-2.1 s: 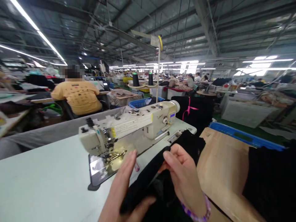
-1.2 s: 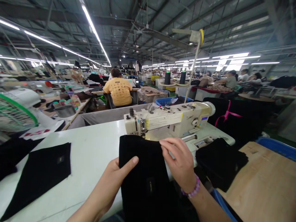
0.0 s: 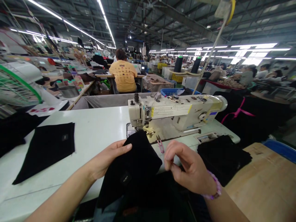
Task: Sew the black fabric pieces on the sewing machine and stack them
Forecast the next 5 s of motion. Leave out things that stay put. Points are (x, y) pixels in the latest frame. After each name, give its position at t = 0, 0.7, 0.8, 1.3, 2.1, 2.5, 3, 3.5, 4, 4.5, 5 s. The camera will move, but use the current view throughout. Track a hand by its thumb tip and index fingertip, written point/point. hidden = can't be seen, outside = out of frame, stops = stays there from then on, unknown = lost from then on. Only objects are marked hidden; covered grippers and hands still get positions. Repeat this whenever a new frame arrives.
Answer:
black fabric piece with label: (130, 168) (135, 167) (137, 178) (146, 155) (140, 158) (139, 164) (137, 155) (130, 160) (151, 154) (130, 164) (128, 175)
left hand: (135, 147)/(139, 147) (138, 150)/(141, 152) (136, 150)/(139, 152) (134, 162)/(148, 149) (139, 161)/(144, 148) (142, 149)/(146, 148) (121, 137)/(121, 138) (105, 132)/(102, 129) (134, 135)/(139, 123) (133, 126)/(134, 131) (133, 140)/(134, 142)
right hand: (172, 167)/(168, 164) (168, 160)/(165, 164) (169, 167)/(168, 173) (154, 149)/(157, 144) (149, 151)/(150, 151) (147, 148)/(145, 151) (154, 145)/(159, 143) (159, 139)/(158, 138) (152, 135)/(154, 135) (143, 154)/(147, 159) (141, 160)/(143, 159)

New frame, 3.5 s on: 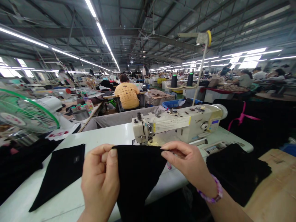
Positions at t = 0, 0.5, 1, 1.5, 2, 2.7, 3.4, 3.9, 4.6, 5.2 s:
black fabric piece with label: (136, 176) (155, 170) (138, 181) (136, 196) (138, 189) (139, 187) (139, 181) (136, 174) (133, 172) (133, 174)
left hand: (115, 151)/(113, 148) (139, 152)/(143, 140) (138, 144)/(139, 148) (140, 156)/(141, 158) (142, 150)/(142, 153) (142, 149)/(142, 152) (140, 148)/(139, 146) outside/(129, 219) (123, 221)/outside (120, 212)/outside
right hand: (162, 153)/(161, 153) (155, 151)/(157, 150) (149, 170)/(153, 176) (148, 178)/(151, 177) (146, 171)/(144, 164) (146, 169)/(144, 162) (147, 166)/(145, 161) (142, 209)/(131, 201) (133, 210)/(125, 213) (152, 187)/(146, 179)

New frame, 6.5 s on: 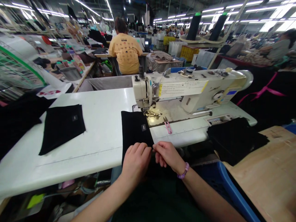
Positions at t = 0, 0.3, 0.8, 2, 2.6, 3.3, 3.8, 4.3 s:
black fabric piece with label: (136, 131) (135, 129) (132, 122) (128, 106) (126, 105) (122, 119) (96, 123) (54, 128)
black fabric piece with label: (237, 138) (237, 138) (237, 138) (237, 138) (237, 138) (237, 138) (209, 143) (185, 147)
left hand: (149, 151)/(150, 152) (148, 148)/(149, 151) (149, 139)/(150, 130) (143, 121)/(144, 123) (140, 117)/(143, 115) (113, 115)/(109, 116) unknown
right hand: (154, 145)/(153, 152) (156, 148)/(153, 147) (153, 148)/(149, 148) (146, 121)/(146, 123) (148, 133)/(146, 131) unknown

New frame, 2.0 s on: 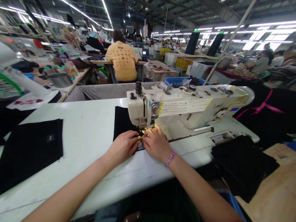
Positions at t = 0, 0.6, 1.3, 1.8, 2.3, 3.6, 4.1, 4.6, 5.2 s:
black fabric piece with label: (123, 123) (121, 121) (115, 138) (80, 147) (12, 163) stops
black fabric piece with label: (244, 164) (244, 164) (244, 164) (216, 169) (189, 173) (156, 147) (170, 166) (156, 177) (150, 184)
left hand: (139, 141)/(141, 142) (137, 136)/(140, 132) (104, 133)/(98, 134) unknown
right hand: (143, 140)/(143, 142) (146, 158)/(143, 154) unknown

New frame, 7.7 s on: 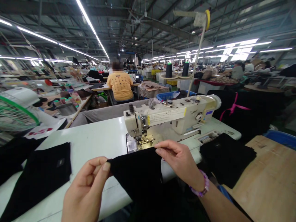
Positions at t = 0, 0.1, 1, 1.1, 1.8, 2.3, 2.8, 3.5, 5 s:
black fabric piece with label: (140, 176) (140, 174) (143, 183) (138, 183) (136, 189) (133, 182) (133, 181) (133, 171) (127, 170)
left hand: (107, 164)/(105, 163) (106, 163)/(105, 163) (137, 156)/(142, 157) (133, 150)/(136, 154) (137, 149)/(137, 151) (135, 144)/(135, 147) (136, 143)/(136, 147) (128, 149)/(127, 143) (112, 220)/outside
right hand: (157, 151)/(154, 149) (157, 150)/(155, 146) (144, 170)/(144, 162) (145, 171)/(145, 176) (141, 168)/(140, 160) (139, 161)/(138, 154) (139, 161)/(138, 154) (144, 160)/(141, 158) (125, 206)/(117, 210)

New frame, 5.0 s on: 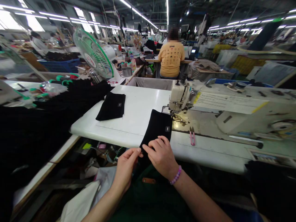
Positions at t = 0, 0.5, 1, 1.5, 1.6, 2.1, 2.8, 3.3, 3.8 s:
black fabric piece with label: (157, 128) (160, 133) (159, 132) (160, 130) (160, 129) (161, 121) (160, 117) (161, 110) (160, 105)
left hand: (140, 149)/(140, 158) (145, 152)/(143, 160) (142, 151)/(142, 160) (165, 154)/(170, 151) (165, 156)/(170, 150) (171, 140)/(175, 134) (169, 130)/(172, 124) (168, 130)/(171, 130) (168, 122)/(170, 122)
right hand: (149, 149)/(144, 147) (170, 155)/(171, 159) (171, 147)/(171, 156) (171, 149)/(171, 156) (172, 148)/(171, 157) (172, 152)/(169, 152) (173, 142)/(169, 142) (172, 131)/(169, 130) (172, 123)/(170, 122)

